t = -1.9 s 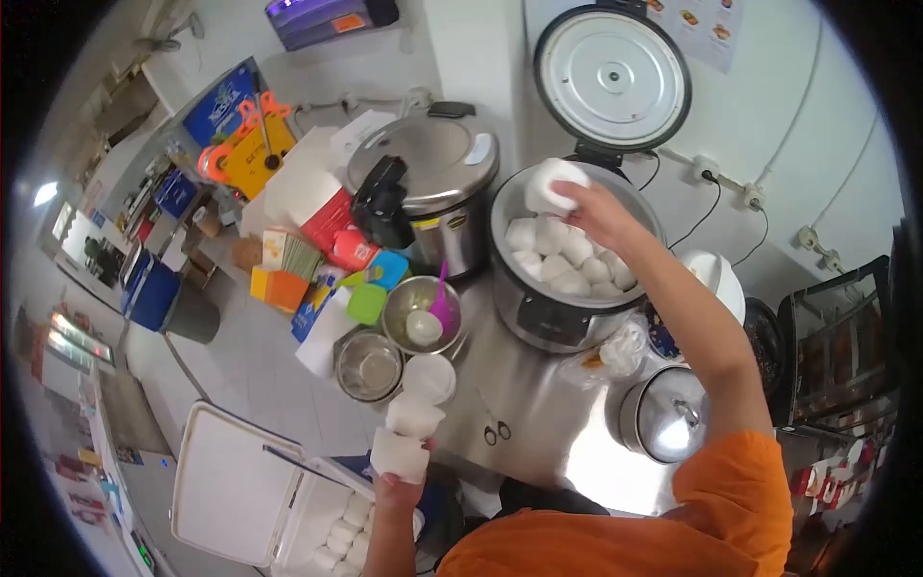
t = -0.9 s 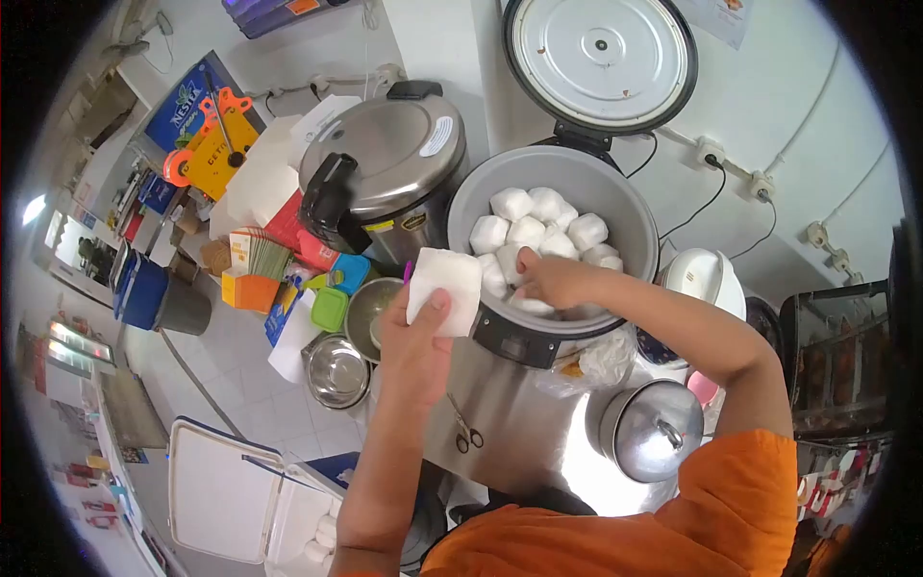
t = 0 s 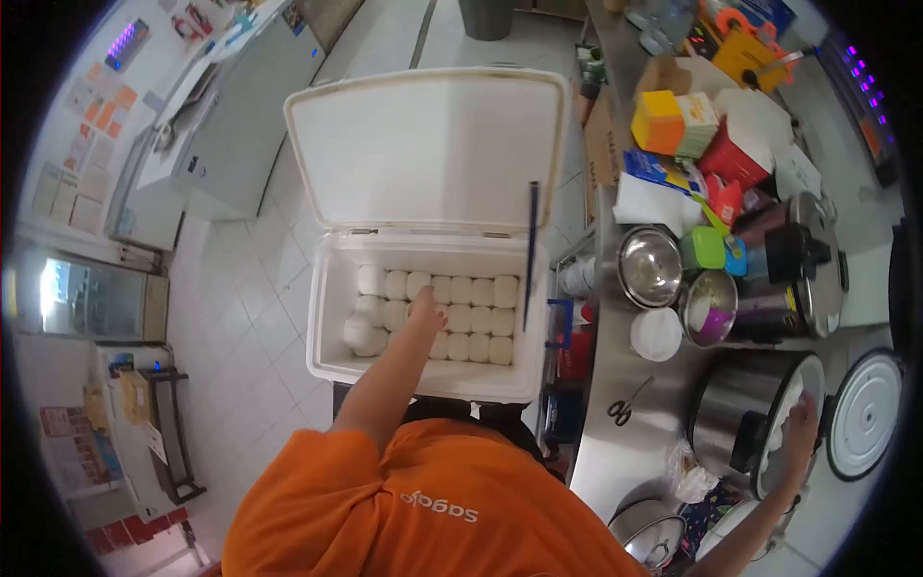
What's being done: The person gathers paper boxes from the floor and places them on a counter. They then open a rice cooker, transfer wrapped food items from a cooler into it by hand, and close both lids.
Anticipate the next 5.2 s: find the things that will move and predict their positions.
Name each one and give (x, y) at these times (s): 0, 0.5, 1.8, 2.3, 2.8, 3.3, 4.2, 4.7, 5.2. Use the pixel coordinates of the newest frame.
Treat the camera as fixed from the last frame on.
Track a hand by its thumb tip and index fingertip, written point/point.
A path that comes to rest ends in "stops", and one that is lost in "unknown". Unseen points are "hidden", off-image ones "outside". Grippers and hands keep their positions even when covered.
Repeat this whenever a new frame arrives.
wrapped white rice portion: hidden hidden (433, 331) (805, 433) (769, 431) hidden hidden hidden hidden
wrapped white rice portion: hidden hidden hidden (467, 323) (681, 394) (801, 437) hidden hidden hidden
wrapped white rice portion: hidden hidden hidden hidden hidden hidden hidden (348, 291) (358, 345)
left hand: (430, 293)/(433, 296) (426, 256)/(430, 262) (426, 306)/(433, 295) (469, 326)/(475, 303) (687, 397)/(688, 368) (758, 512)/(794, 475) (405, 295)/(412, 281) (337, 309)/(343, 283) (361, 353)/(366, 329)
right hand: (796, 409)/(805, 393) (506, 277)/(504, 287) (430, 356)/(431, 335) (812, 429)/(808, 425) (777, 430)/(774, 431) (792, 446)/(814, 424) (426, 353)/(425, 342) (381, 316)/(405, 293) (380, 351)/(391, 329)

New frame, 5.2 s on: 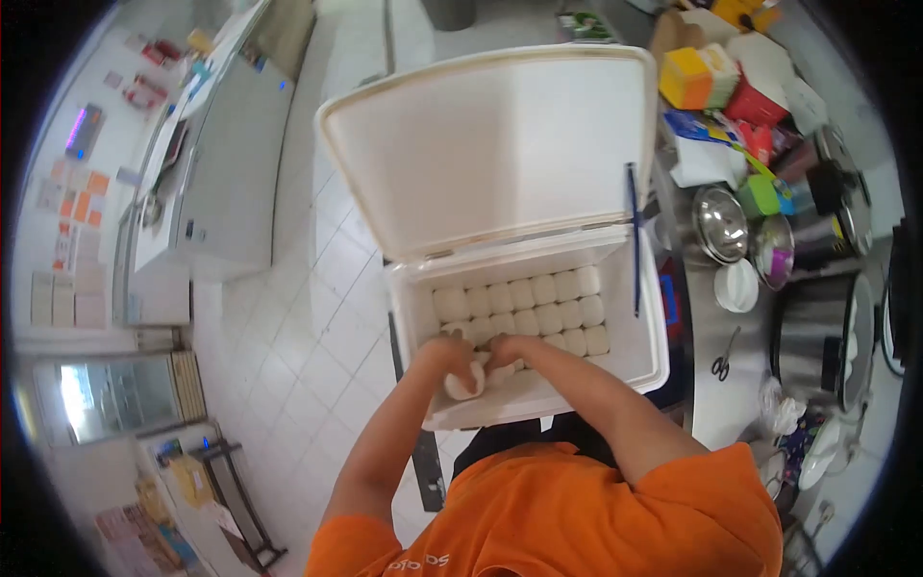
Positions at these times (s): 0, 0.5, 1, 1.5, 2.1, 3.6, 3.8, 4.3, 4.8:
wrapped white rice portion: (464, 381) (454, 379) (668, 362) (874, 370) (878, 339) hidden hidden hidden hidden
wrapped white rice portion: hidden (770, 353) (852, 335) hidden hidden hidden hidden hidden hidden
left hand: (474, 389)/(465, 360) (464, 390)/(447, 364) (671, 375)/(672, 346) (873, 385)/(874, 354) (880, 325)/(873, 311) (527, 310)/(517, 286) (527, 313)/(518, 283) (520, 311)/(512, 285) (545, 341)/(535, 309)
right hand: (484, 379)/(482, 351) (788, 363)/(773, 329) (862, 324)/(856, 330) (879, 384)/(886, 348) (879, 347)/(879, 323) (541, 307)/(544, 282) (538, 309)/(545, 281) (545, 307)/(552, 274) (545, 319)/(549, 310)

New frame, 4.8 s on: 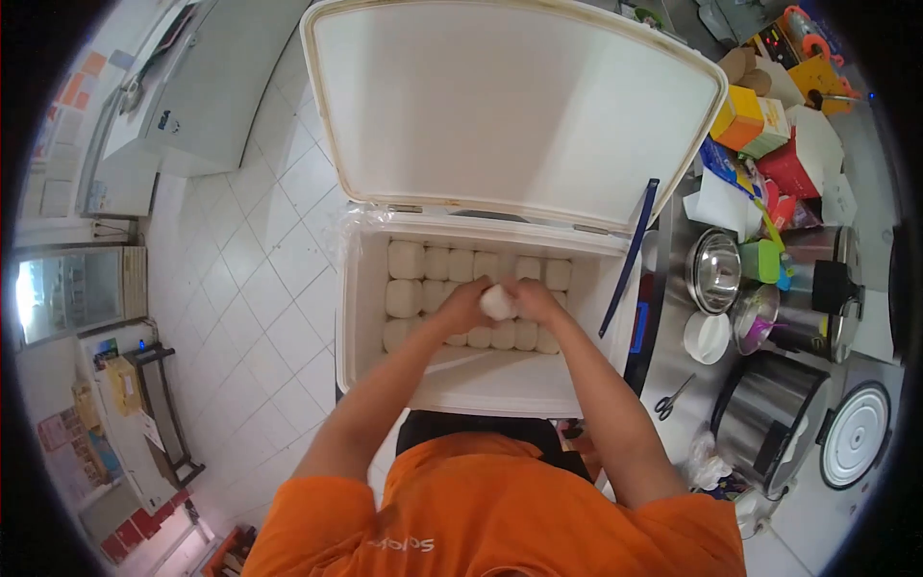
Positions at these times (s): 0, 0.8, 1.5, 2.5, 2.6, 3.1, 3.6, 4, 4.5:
wrapped white rice portion: (498, 301) (395, 332) (566, 366) (819, 433) (833, 443) hidden hidden hidden hidden
wrapped white rice portion: hidden (460, 305) (751, 435) hidden hidden hidden hidden hidden hidden
left hand: (497, 331)/(496, 292) (404, 346)/(397, 320) (580, 385)/(572, 353) (805, 447)/(811, 414) (821, 467)/(832, 437) (528, 278)/(522, 277) (546, 274)/(525, 278) (492, 313)/(499, 289) (496, 289)/(502, 268)
right hand: (503, 305)/(510, 296) (444, 308)/(479, 302) (748, 461)/(750, 414) (814, 451)/(836, 419) (828, 450)/(839, 426) (816, 409)/(826, 391) (527, 335)/(537, 332) (517, 303)/(524, 296) (504, 358)/(501, 329)

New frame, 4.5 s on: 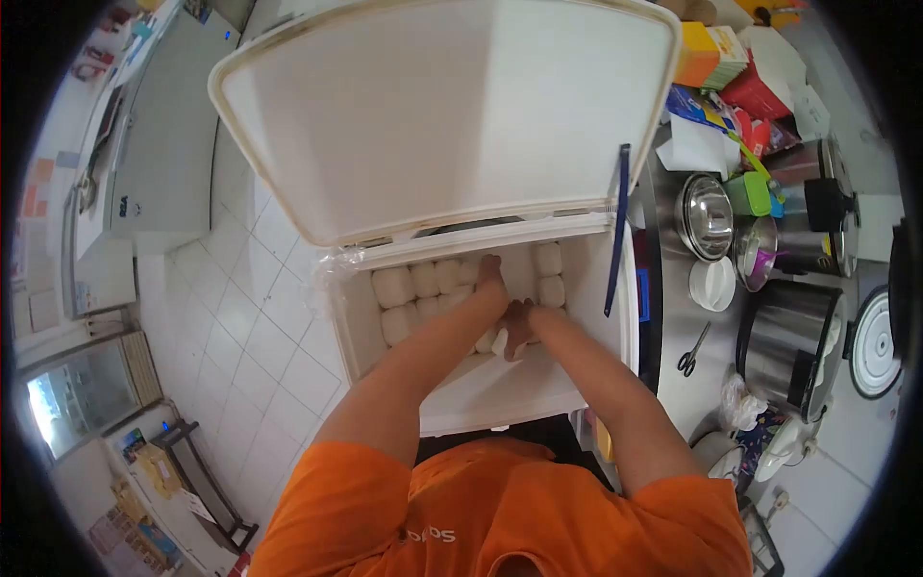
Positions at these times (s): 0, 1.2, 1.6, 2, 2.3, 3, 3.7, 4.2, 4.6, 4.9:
wrapped white rice portion: hidden (868, 347) (863, 326) (866, 328) (865, 359) (841, 316) hidden hidden hidden hidden
wrapped white rice portion: hidden (862, 355) (835, 340) (826, 340) stops
wrapped white rice portion: hidden hidden hidden hidden hidden hidden hidden hidden (525, 325) (762, 374)
left hand: (491, 289)/(491, 266) (874, 348)/(868, 336) (866, 334)/(861, 317) (870, 335)/(864, 322) (873, 358)/(863, 346) (746, 376)/(755, 353) (491, 306)/(495, 293) (490, 350)/(490, 328) (510, 351)/(505, 314) (608, 363)/(607, 312)
right hand: (515, 358)/(505, 330) (865, 329)/(850, 326) (843, 350)/(843, 328) (832, 348)/(825, 356) (867, 360)/(865, 343) (840, 320)/(843, 317) (668, 382)/(658, 346) (529, 327)/(524, 310) (539, 345)/(527, 316) (773, 406)/(775, 359)

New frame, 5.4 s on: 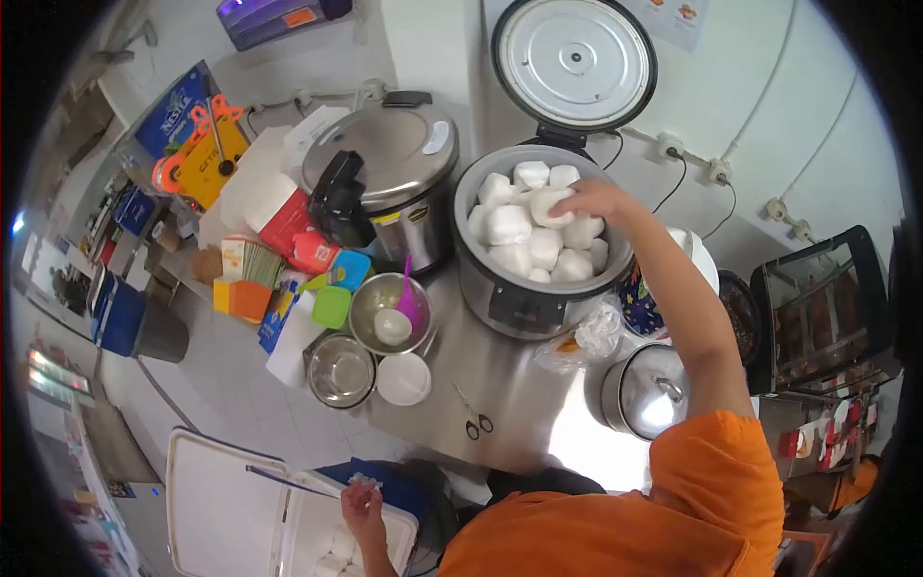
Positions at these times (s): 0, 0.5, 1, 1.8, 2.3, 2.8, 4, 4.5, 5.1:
wrapped white rice portion: hidden hidden hidden (352, 543) (396, 518) (350, 559) hidden hidden hidden
wrapped white rice portion: hidden hidden hidden hidden hidden (374, 565) (548, 151) (531, 172) hidden
left hand: (379, 495)/(360, 482) (354, 505)/(350, 505) (371, 481)/(366, 491) (357, 551)/(348, 544) (380, 551)/(375, 538) (375, 573)/(368, 552) (563, 160)/(548, 146) (525, 173)/(502, 159) (346, 514)/(340, 514)
right hand: (555, 212)/(560, 201) (621, 230)/(608, 223) (405, 561)/(381, 547) (387, 511)/(368, 497) (401, 522)/(397, 508) (370, 569)/(349, 550) (570, 229)/(567, 211) (593, 193)/(583, 187) (599, 197)/(575, 172)

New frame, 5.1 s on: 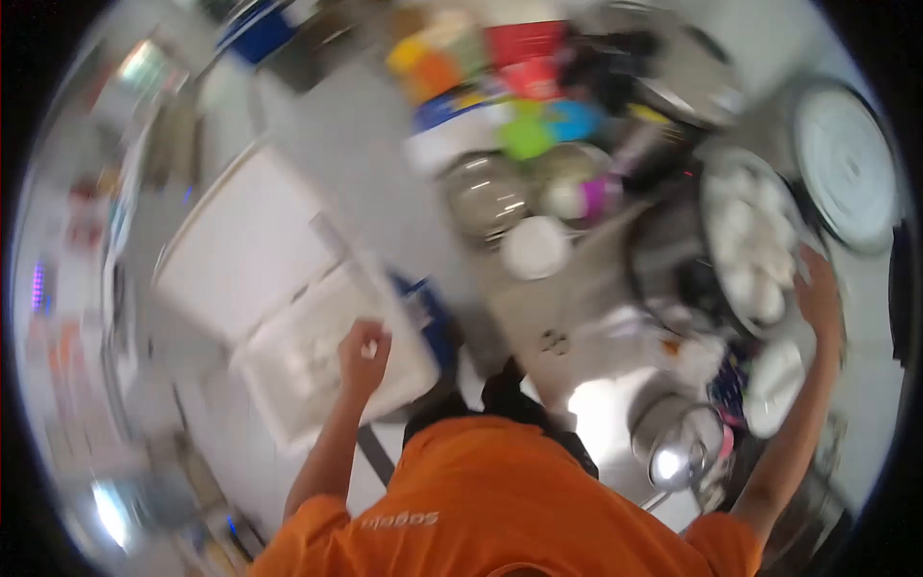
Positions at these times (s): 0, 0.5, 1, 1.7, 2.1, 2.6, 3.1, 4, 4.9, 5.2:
wrapped white rice portion: hidden hidden hidden (309, 409) (313, 410) (333, 391) (768, 182) hidden hidden hidden
wrapped white rice portion: hidden hidden hidden (247, 393) (291, 396) (303, 389) (383, 385) (778, 291) (799, 280) (806, 276)
left hand: (386, 332)/(380, 328) (348, 344)/(350, 330) (355, 348)/(356, 343) (241, 404)/(246, 389) (285, 398)/(292, 383) (292, 402)/(307, 392) (314, 411)/(325, 388) (782, 309)/(798, 279) (804, 297)/(806, 283) (814, 188)/(814, 166)
right hand: (804, 276)/(805, 242) (356, 379)/(354, 370) (356, 396)/(348, 372) (305, 415)/(314, 400) (312, 419)/(308, 405) (338, 406)/(333, 388) (772, 176)/(765, 172) (808, 265)/(792, 251) unknown

